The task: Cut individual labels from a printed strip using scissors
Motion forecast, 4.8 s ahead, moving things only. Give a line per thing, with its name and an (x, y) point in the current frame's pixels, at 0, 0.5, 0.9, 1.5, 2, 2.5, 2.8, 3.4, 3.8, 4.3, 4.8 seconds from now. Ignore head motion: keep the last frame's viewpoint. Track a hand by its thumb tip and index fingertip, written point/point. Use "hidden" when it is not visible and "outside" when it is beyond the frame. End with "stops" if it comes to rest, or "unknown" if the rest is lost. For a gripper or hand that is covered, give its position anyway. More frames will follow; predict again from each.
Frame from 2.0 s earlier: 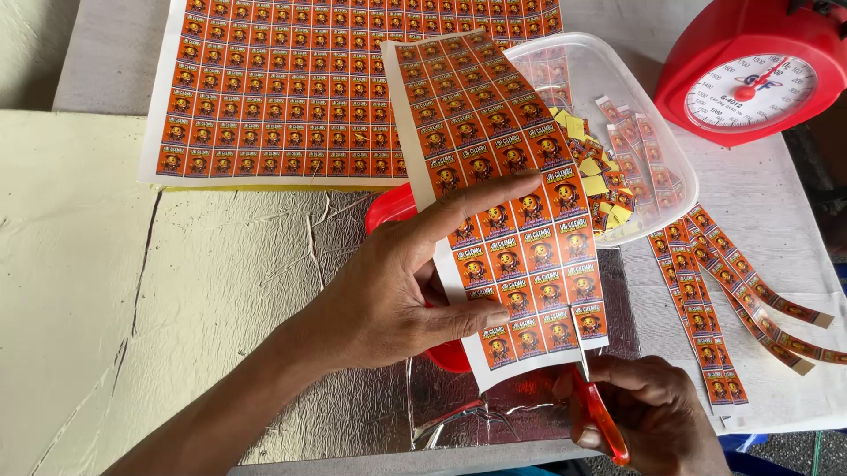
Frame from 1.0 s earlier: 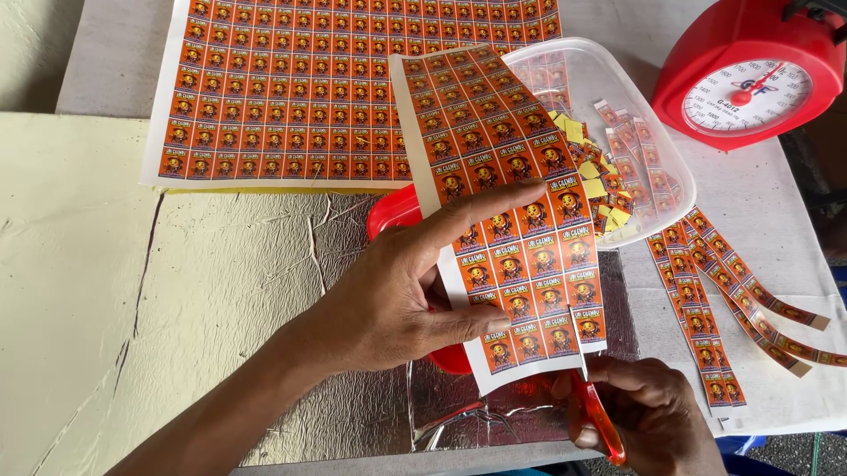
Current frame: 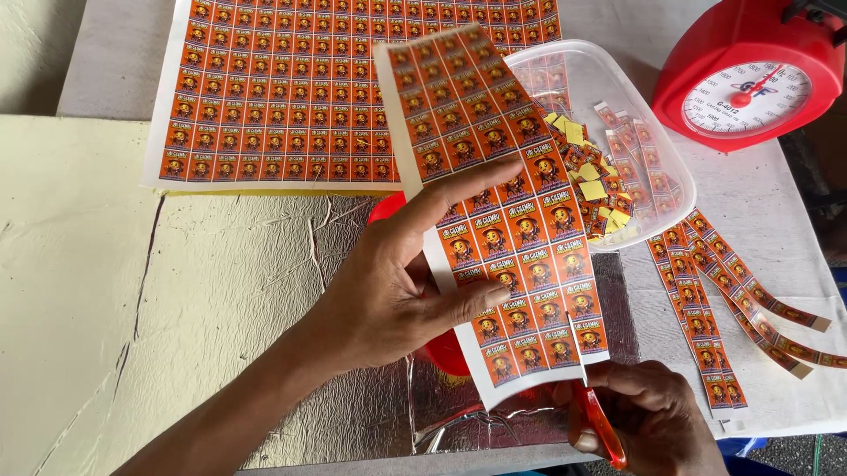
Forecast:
narrow orange label sheet: (490, 194) (493, 190) (493, 191) (499, 193) (502, 199) (505, 204) (507, 206) (509, 212) (511, 214) (508, 217) (494, 198)
red-handled scissors: (588, 393) (589, 395) (590, 395) (590, 396) (592, 397) (591, 397) (591, 397) (591, 398) (590, 397) (595, 404) (597, 410)
left hand: (496, 291)/(514, 170) (505, 304)/(521, 174) (505, 311)/(520, 176) (508, 314)/(527, 180) (512, 322)/(537, 186) (510, 327)/(539, 196) (510, 331)/(540, 197) (513, 336)/(544, 201) (512, 338)/(544, 204) (515, 343)/(541, 194) (506, 303)/(525, 178)
right hand: (562, 439)/(542, 386) (565, 436)/(553, 387) (562, 436)/(557, 385) (561, 434)/(555, 384) (581, 422)/(563, 371) (557, 434)/(549, 388) (579, 405)/(561, 382) (573, 424)/(552, 370) (571, 431)/(553, 373) (584, 399)/(557, 375) (563, 445)/(550, 383)

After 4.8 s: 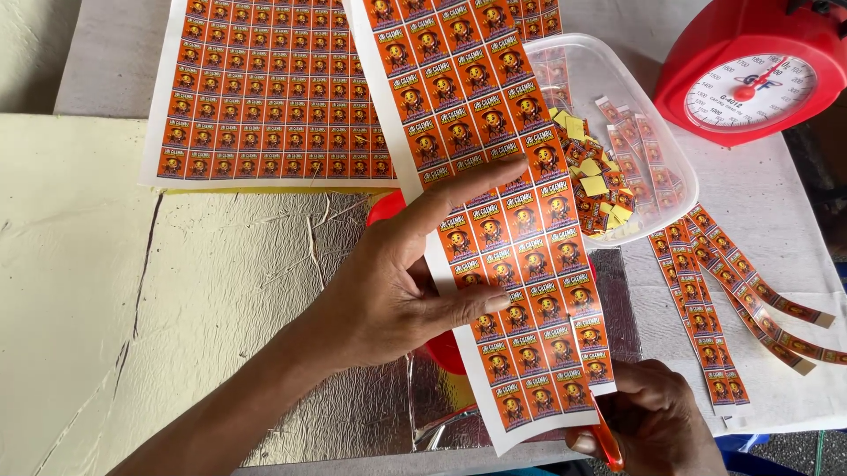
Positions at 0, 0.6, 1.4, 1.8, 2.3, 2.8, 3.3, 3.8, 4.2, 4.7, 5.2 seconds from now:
narrow orange label sheet: (490, 196) (493, 197) (497, 200) (506, 200) (500, 200) (499, 209) (502, 212) (501, 207) (502, 208) (500, 213) (502, 221)
red-handled scissors: (597, 407) (591, 398) (590, 396) (588, 392) (586, 389) (587, 390) (588, 393) (584, 389) (585, 387) (588, 391) (597, 403)
left hand: (502, 302)/(520, 175) (503, 311)/(521, 174) (506, 317)/(530, 185) (491, 316)/(535, 180) (489, 320)/(530, 177) (485, 319)/(524, 177) (492, 325)/(531, 180) (488, 327)/(530, 181) (484, 323)/(532, 181) (488, 323)/(529, 180) (485, 316)/(530, 187)
right hand: (562, 442)/(549, 380) (558, 439)/(555, 383) (557, 445)/(545, 380) (553, 441)/(543, 373) (555, 435)/(544, 363) (570, 403)/(552, 362) (556, 436)/(537, 388) (551, 432)/(544, 370) (546, 434)/(537, 372) (554, 441)/(546, 380) (553, 422)/(545, 359)

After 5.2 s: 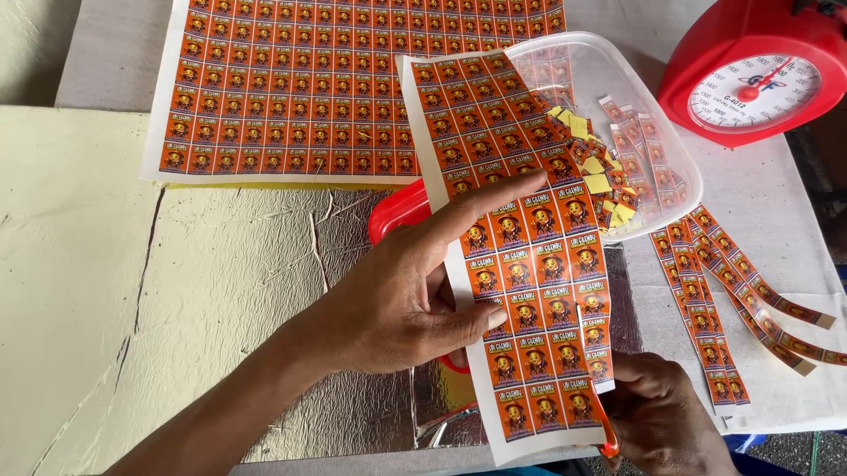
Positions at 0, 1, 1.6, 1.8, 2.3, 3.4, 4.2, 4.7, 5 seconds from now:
narrow orange label sheet: (511, 218) (518, 226) (522, 229) (511, 221) (506, 212) (515, 233) (516, 237) (520, 244) (520, 244)
red-handled scissors: (600, 402) (599, 398) (607, 414) (610, 424) (611, 428) (602, 411) (599, 407) (597, 401) (594, 402)
left hand: (492, 313)/(540, 184) (500, 325)/(552, 192) (506, 331)/(553, 198) (515, 305)/(520, 166) (489, 276)/(518, 155) (500, 302)/(531, 177) (502, 304)/(535, 177) (503, 312)/(538, 190) (500, 312)/(537, 190)
right hand: (555, 420)/(548, 357) (546, 441)/(540, 373) (553, 417)/(549, 368) (550, 417)/(542, 370) (553, 405)/(544, 377) (550, 426)/(540, 384) (560, 415)/(553, 383) (550, 418)/(542, 367) (549, 420)/(540, 374)

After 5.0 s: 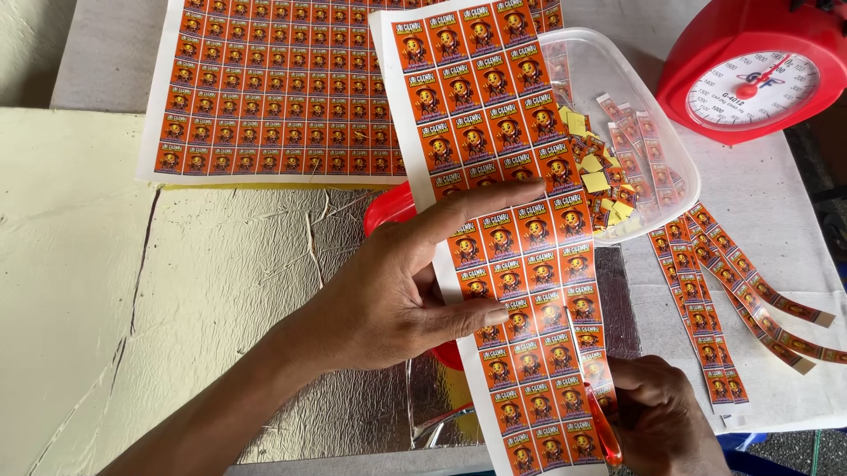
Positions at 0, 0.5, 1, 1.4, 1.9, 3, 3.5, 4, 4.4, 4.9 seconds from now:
narrow orange label sheet: (513, 243) (520, 253) (519, 269) (519, 271) (523, 274) (525, 285) (523, 291) (524, 301) (525, 305) (532, 310)
red-handled scissors: (592, 401) (592, 398) (595, 399) (596, 405) (602, 410) (603, 412) (605, 414) (600, 411) (603, 412) (598, 401)
left hand: (494, 312)/(530, 188) (501, 324)/(540, 201) (508, 299)/(522, 179) (500, 303)/(531, 191) (501, 304)/(532, 192) (511, 312)/(529, 182) (500, 280)/(522, 182) (501, 294)/(528, 194) (501, 296)/(529, 193) (505, 301)/(536, 202)
right hand: (546, 419)/(537, 374) (552, 405)/(542, 374) (546, 421)/(535, 372) (548, 424)/(538, 370) (577, 391)/(550, 365) (563, 394)/(549, 380) (549, 412)/(542, 376) (573, 397)/(554, 378) (559, 405)/(549, 388) (568, 399)/(557, 398)

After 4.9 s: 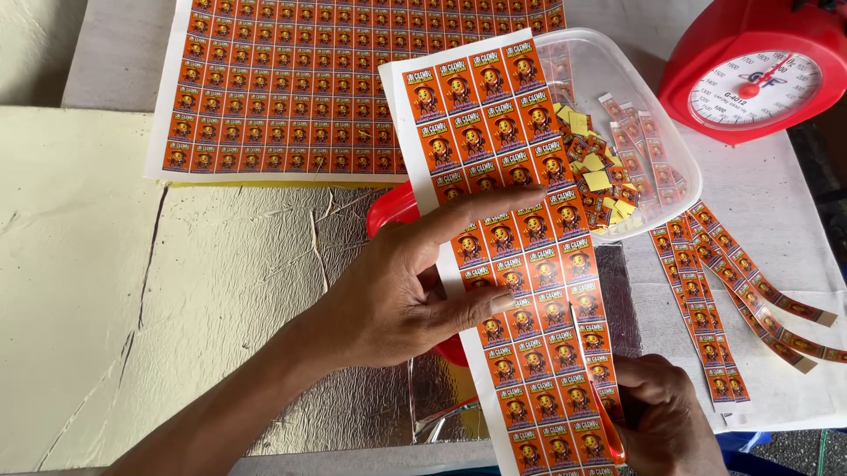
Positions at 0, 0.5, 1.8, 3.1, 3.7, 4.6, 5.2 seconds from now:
narrow orange label sheet: (532, 305) (534, 310) (533, 327) (535, 334) (539, 340) (536, 350) (538, 351)
left hand: (506, 297)/(537, 199) (506, 304)/(541, 204) (502, 294)/(526, 185) (503, 303)/(533, 196) (506, 314)/(540, 209) (501, 294)/(530, 196) (502, 297)/(529, 198)
right hand: (569, 397)/(558, 395) (563, 403)/(552, 376) (552, 407)/(543, 375) (558, 403)/(539, 389) (562, 399)/(544, 382) (558, 408)/(547, 386) (548, 406)/(545, 363)

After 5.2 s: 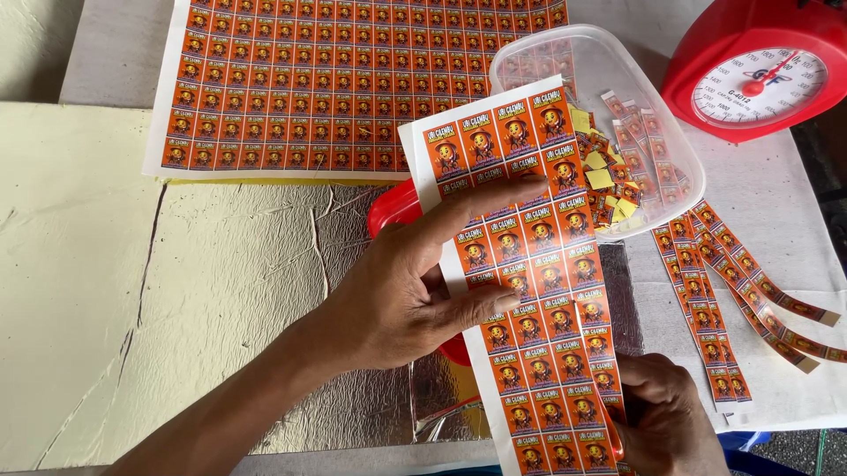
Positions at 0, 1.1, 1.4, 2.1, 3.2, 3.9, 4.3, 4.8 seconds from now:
narrow orange label sheet: (543, 350) (546, 362) (549, 366) (552, 373) (551, 378) (553, 383) (555, 388) (558, 393)
left hand: (506, 295)/(535, 195) (516, 315)/(545, 209) (517, 309)/(540, 199) (509, 306)/(542, 204) (517, 312)/(550, 213) (519, 320)/(550, 216) (512, 273)/(524, 185) (505, 282)/(520, 192)
right hand: (551, 405)/(548, 362) (570, 397)/(546, 375) (553, 403)/(544, 377) (569, 401)/(549, 378) (563, 411)/(546, 389) (569, 400)/(545, 385) (562, 403)/(546, 384) (566, 399)/(551, 378)

